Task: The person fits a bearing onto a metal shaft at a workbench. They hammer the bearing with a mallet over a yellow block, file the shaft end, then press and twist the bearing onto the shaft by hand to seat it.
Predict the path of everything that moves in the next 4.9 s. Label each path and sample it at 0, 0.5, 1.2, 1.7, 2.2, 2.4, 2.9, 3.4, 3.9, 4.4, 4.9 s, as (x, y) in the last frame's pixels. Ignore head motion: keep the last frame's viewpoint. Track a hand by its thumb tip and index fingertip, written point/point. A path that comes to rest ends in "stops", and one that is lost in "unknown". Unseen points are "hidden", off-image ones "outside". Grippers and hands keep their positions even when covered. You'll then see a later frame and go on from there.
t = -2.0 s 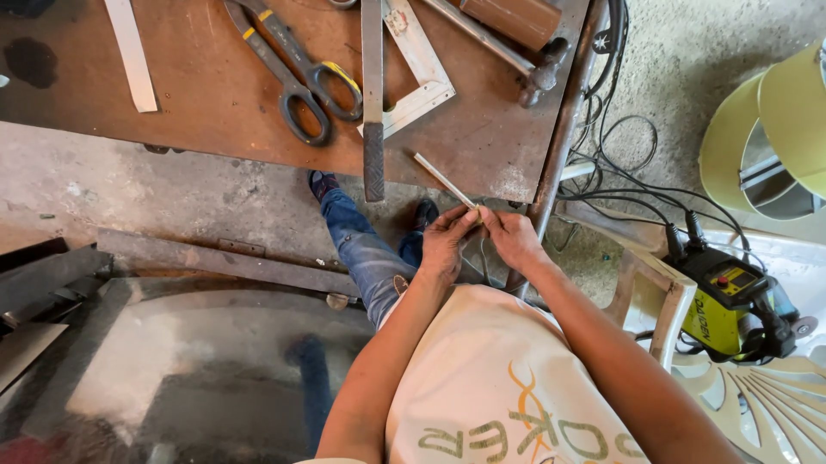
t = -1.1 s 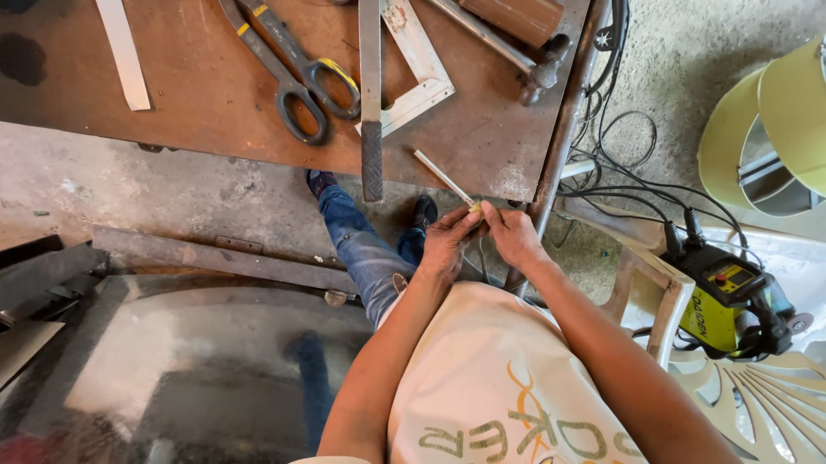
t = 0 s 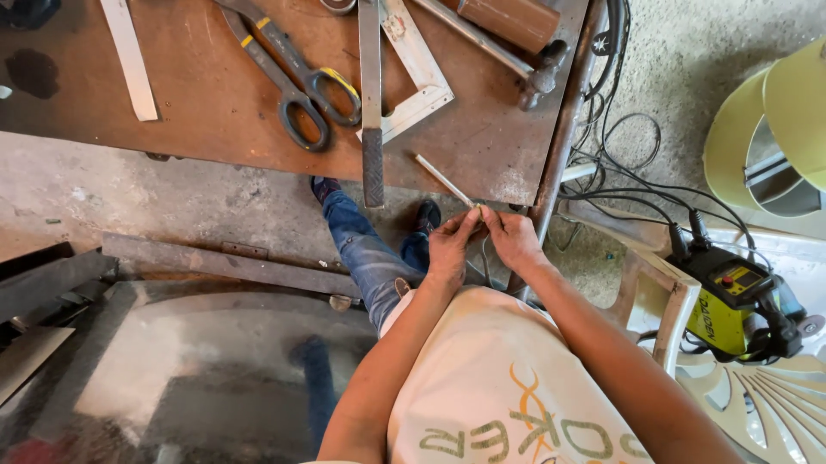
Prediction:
thin silver metal rod: (449, 184) (453, 187) (444, 185) (492, 264) (455, 140) (399, 115) stops
small yellow sheet-metal sleeve: (476, 208) (480, 212) (476, 207) (423, 208) (281, 169) (235, 120) (105, 11) outside outside (237, 6) (250, 17)
round steel ball bearing: (338, 3) (338, 3) (338, 3) (338, 3) (338, 3) (338, 3) (360, 31) outside outside outside outside
left hand: (472, 214)/(478, 211) (477, 218)/(479, 213) (473, 212)/(474, 208) (415, 209)/(416, 202) (255, 165)/(277, 167) (202, 112)/(233, 110) outside/(106, 3) outside (194, 9)/outside (217, 26)/outside (227, 35)/outside
right hand: (484, 211)/(487, 222) (486, 215)/(491, 235) (484, 213)/(488, 222) (512, 266)/(518, 271) (468, 139)/(478, 116) (385, 77)/(385, 50) (377, 66)/(387, 54) outside outside (285, 7)/outside (295, 13)/outside

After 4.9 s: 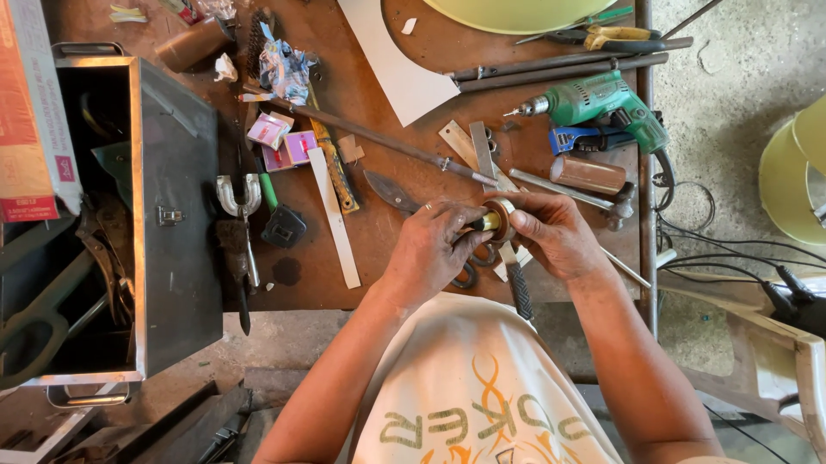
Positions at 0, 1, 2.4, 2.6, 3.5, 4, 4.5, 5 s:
small yellow sheet-metal sleeve: (489, 222) (489, 212) (489, 200) (488, 202) (498, 206) (492, 204) (486, 207) (474, 200)
round steel ball bearing: (498, 219) (490, 201) (486, 195) (485, 196) (505, 195) (497, 194) (489, 195) (483, 197)
left hand: (483, 235)/(481, 215) (482, 235)/(474, 198) (466, 206)/(472, 190) (466, 207)/(471, 196) (470, 206)/(475, 187) (465, 203)/(471, 185) (468, 206)/(473, 188) (453, 196)/(472, 188)
right hand: (516, 216)/(491, 199) (499, 228)/(489, 175) (493, 207)/(482, 178) (489, 207)/(479, 181) (482, 226)/(500, 165) (481, 228)/(500, 167) (483, 223)/(489, 171) (483, 232)/(486, 170)

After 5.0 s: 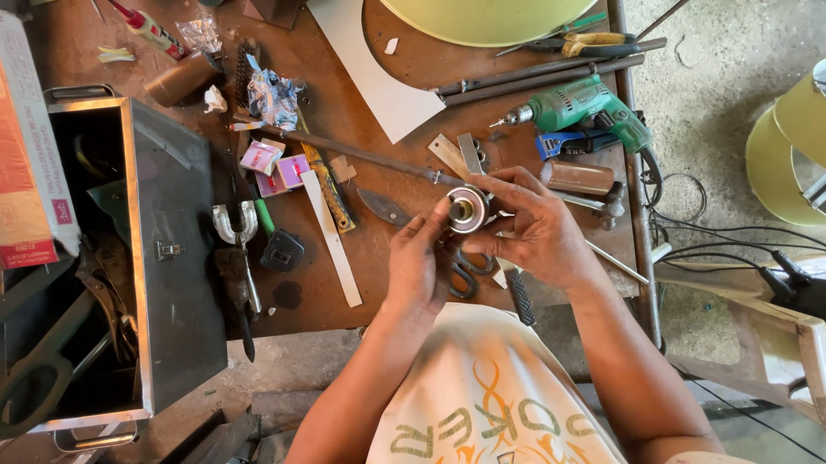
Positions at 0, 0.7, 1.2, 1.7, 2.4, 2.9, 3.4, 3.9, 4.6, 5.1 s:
small yellow sheet-metal sleeve: (461, 210) (485, 211) (541, 197) (622, 213) (595, 204) (586, 156) (658, 48) (640, 37) (618, 81) (601, 85)
round steel ball bearing: (465, 209) (467, 211) (545, 197) (614, 214) (588, 213) (586, 156) (660, 43) (616, 57) (610, 87) (589, 95)
long dark steel shaft with threaded end: (368, 156) (368, 156) (368, 156) (392, 158) (357, 133) (453, 122) (531, 154) (520, 150) (510, 160) (500, 163)
left hand: (441, 207)/(458, 198) (449, 219)/(479, 211) (461, 184)/(460, 194) (405, 157)/(385, 170) (374, 137)/(361, 135) (448, 172)/(438, 152) (481, 191)/(476, 170) (475, 192)/(471, 172) (472, 195)/(466, 179) (470, 199)/(463, 176)
right hand: (471, 241)/(469, 180) (462, 242)/(472, 185) (526, 230)/(546, 182) (609, 227)/(623, 199) (606, 210)/(588, 201) (634, 138)/(581, 138) (748, 34)/(660, 16) (669, 63)/(609, 30) (578, 142)/(600, 50) (569, 147)/(583, 53)

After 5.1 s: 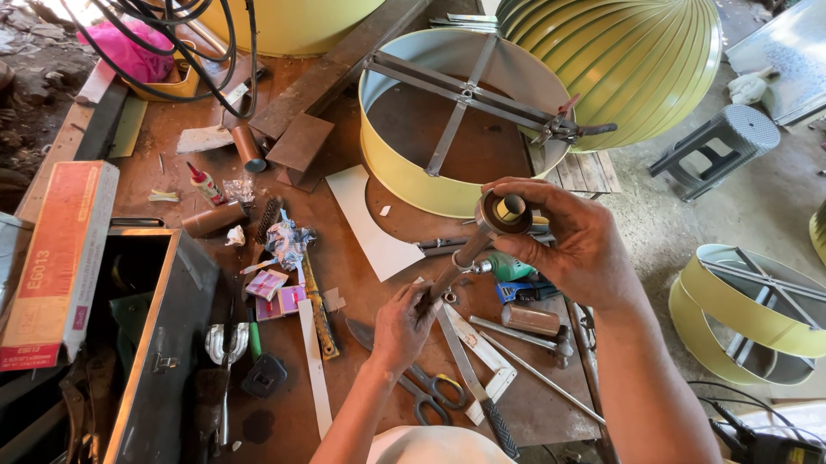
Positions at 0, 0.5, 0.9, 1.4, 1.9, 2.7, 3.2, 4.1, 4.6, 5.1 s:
small yellow sheet-metal sleeve: (510, 208) (504, 250) (499, 358) (503, 368) (544, 256) (519, 230) (511, 225) (501, 177) hidden hidden
round steel ball bearing: (505, 213) (498, 252) (494, 352) (497, 360) (542, 270) (534, 230) (520, 217) (501, 175) (475, 174) (474, 200)
long dark steel shaft with threaded end: (458, 262) (457, 281) (464, 280) (472, 279) (480, 279) (487, 248) (482, 246) (465, 211) (450, 214) (441, 242)
left hand: (437, 304)/(432, 285) (461, 301)/(459, 250) (458, 387)/(478, 328) (461, 397)/(480, 335) (476, 300)/(468, 268) (497, 259)/(485, 234) (501, 254)/(493, 225) (487, 216)/(481, 196) (470, 213)/(452, 181) (465, 230)/(449, 206)
right hand: (498, 241)/(498, 192) (487, 289)/(497, 223) (474, 388)/(502, 302) (481, 408)/(502, 312) (573, 274)/(543, 235) (543, 210)/(513, 209) (523, 215)/(508, 193) (475, 190)/(484, 167) (471, 206)/(465, 156) (454, 228)/(476, 185)

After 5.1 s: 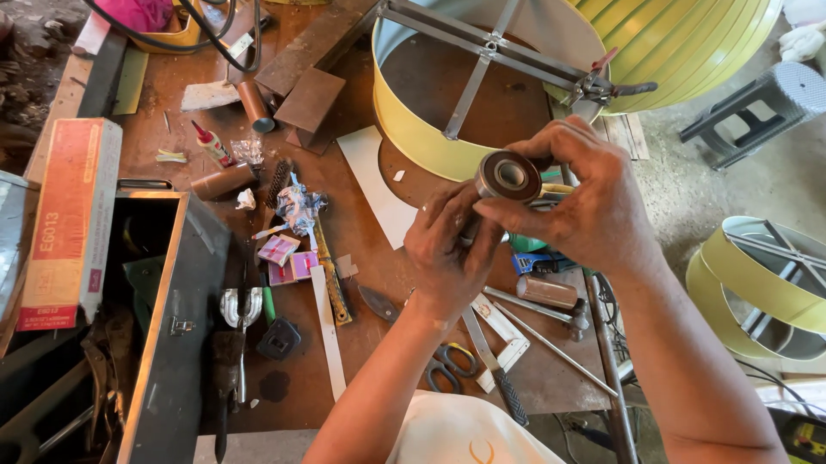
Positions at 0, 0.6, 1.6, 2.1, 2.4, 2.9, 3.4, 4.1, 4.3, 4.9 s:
round steel ball bearing: (508, 179) (496, 207) (499, 229) (483, 214) (475, 205) (455, 232) (475, 169) (478, 138) (481, 145) (459, 186)
long dark steel shaft with threaded end: (472, 226) (468, 243) (497, 232) (480, 218) (477, 211) (470, 224) (467, 194) (464, 172) stops
left hand: (495, 210)/(480, 184) (491, 235)/(475, 208) (494, 254)/(480, 230) (483, 244)/(472, 216) (473, 240)/(461, 207) (461, 253)/(445, 225) (488, 199)/(471, 172) (486, 163)/(469, 144) (487, 167)/(471, 149) (433, 171)/(460, 167)
right hand: (486, 209)/(512, 162) (480, 195)/(465, 198) (516, 215)/(474, 207) (478, 260)/(471, 184) (458, 244)/(454, 180) (453, 258)/(446, 207) (486, 177)/(480, 153) (481, 129)/(479, 119) (486, 134)/(482, 124) (471, 190)/(456, 159)

